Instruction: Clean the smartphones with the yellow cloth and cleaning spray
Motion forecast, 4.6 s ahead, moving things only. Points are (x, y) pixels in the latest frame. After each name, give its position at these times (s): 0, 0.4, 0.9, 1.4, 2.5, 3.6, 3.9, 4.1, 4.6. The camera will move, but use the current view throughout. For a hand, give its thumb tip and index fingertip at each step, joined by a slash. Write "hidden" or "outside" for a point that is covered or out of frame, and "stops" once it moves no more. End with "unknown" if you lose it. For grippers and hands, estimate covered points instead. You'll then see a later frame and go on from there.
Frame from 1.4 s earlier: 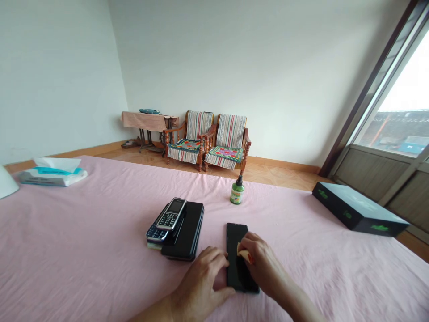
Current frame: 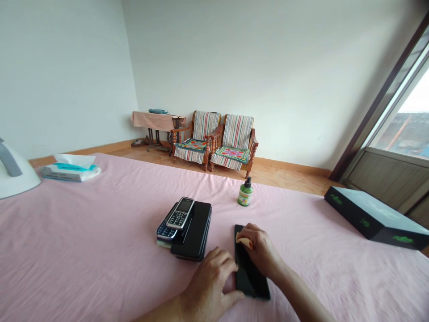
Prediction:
yellow cleaning cloth: (244, 241) (244, 243) (242, 233) (241, 242) (244, 268) (248, 271) (249, 273) (253, 281) (259, 272)
left hand: (243, 306)/(243, 276) (244, 303)/(244, 276) (244, 302)/(244, 275) (243, 301)/(244, 274) (240, 296)/(238, 247) (245, 304)/(245, 255) stops
right hand: (244, 241)/(237, 246) (246, 243)/(235, 248) (243, 233)/(234, 237) (244, 241)/(235, 246) (243, 265)/(235, 276) (252, 277)/(239, 286) (251, 277)/(239, 287) (255, 290)/(242, 298) (264, 275)/(251, 278)

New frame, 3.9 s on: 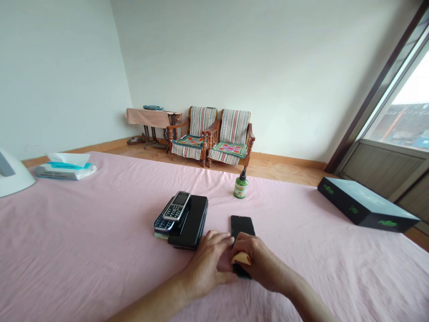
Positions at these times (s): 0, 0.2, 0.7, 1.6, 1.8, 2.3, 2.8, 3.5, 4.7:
yellow cleaning cloth: (241, 259) (245, 265) (251, 257) (254, 239) (257, 244) (258, 238) (265, 230) (257, 231) (248, 223)
right hand: (244, 262)/(233, 271) (247, 273)/(234, 280) (256, 260)/(244, 263) (259, 245)/(249, 245) (260, 249)/(250, 250) (259, 239)/(252, 241) (262, 228)/(258, 230) (256, 229)/(253, 233) (251, 224)/(244, 226)

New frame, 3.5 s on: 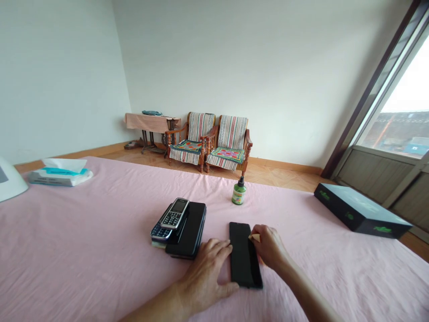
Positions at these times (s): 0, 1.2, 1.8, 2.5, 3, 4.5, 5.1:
yellow cleaning cloth: (255, 238) (247, 230) (237, 229) (234, 236) (235, 238) (248, 276) (245, 277)
right hand: (254, 236)/(251, 240) (250, 232)/(243, 234) (241, 229)/(234, 231) (238, 235)/(230, 238) (237, 235)/(230, 238) (245, 271)/(244, 285) (239, 275)/(234, 285)

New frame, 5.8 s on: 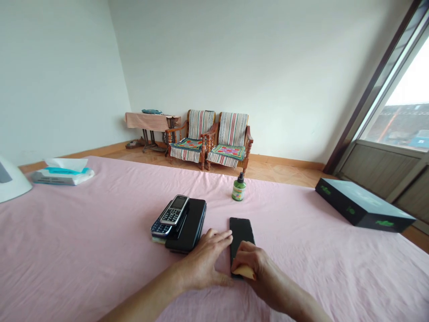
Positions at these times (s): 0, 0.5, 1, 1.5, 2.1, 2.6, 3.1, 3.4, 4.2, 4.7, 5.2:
yellow cleaning cloth: (244, 271) (240, 271) (256, 279) (262, 282) (258, 283) (259, 284) (273, 261) (263, 269) (262, 268) (259, 254) (256, 248)
right hand: (239, 267)/(232, 278) (237, 272)/(231, 282) (255, 283)/(246, 292) (259, 286)/(250, 296) (265, 287)/(253, 295) (262, 288)/(252, 297) (273, 268)/(264, 268) (260, 273)/(254, 279) (264, 275)/(255, 279) (261, 256)/(251, 259) (259, 250)/(250, 252)

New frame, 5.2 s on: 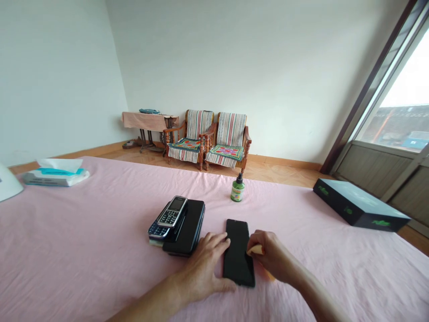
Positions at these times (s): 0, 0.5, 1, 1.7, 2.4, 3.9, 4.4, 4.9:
yellow cleaning cloth: (256, 250) (247, 243) (244, 243) (241, 243) (256, 239) (262, 251) (261, 218) (245, 251)
left hand: (237, 296)/(233, 243) (237, 297)/(236, 245) (237, 298)/(236, 246) (236, 296)/(236, 246) (237, 295)/(236, 249) (236, 285)/(246, 256) (224, 269)/(233, 271) (229, 270)/(239, 259)
right hand: (259, 252)/(250, 255) (254, 244)/(241, 244) (249, 247)/(239, 253) (245, 244)/(239, 255) (250, 237)/(246, 242) (254, 237)/(251, 241) (260, 210)/(257, 213) (254, 254)/(233, 237)

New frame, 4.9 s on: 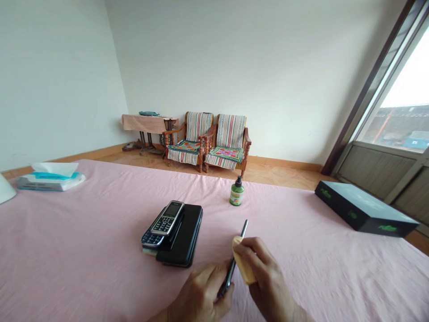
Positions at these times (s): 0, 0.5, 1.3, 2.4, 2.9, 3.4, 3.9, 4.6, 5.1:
black touchscreen smartphone: (234, 259) (235, 262) (250, 258) (252, 262) (251, 263) (250, 264) (250, 261) (254, 262) (250, 261)
yellow cleaning cloth: (244, 262) (257, 232) (261, 260) (263, 260) (262, 265) (265, 234) (267, 237) (264, 240) (271, 278)
left hand: (227, 283)/(237, 271) (223, 285)/(235, 278) (245, 281)/(256, 275) (243, 294)/(250, 301) (243, 291)/(249, 298) (238, 286)/(242, 301) (239, 286)/(244, 296) (259, 313)/(257, 261) (255, 311)/(253, 259)
right hand: (253, 265)/(231, 247) (265, 241)/(248, 225) (271, 270)/(249, 252) (272, 270)/(253, 253) (267, 266)/(252, 251) (267, 237)/(255, 224) (265, 230)/(260, 233) (260, 235)/(253, 229) (267, 271)/(260, 269)

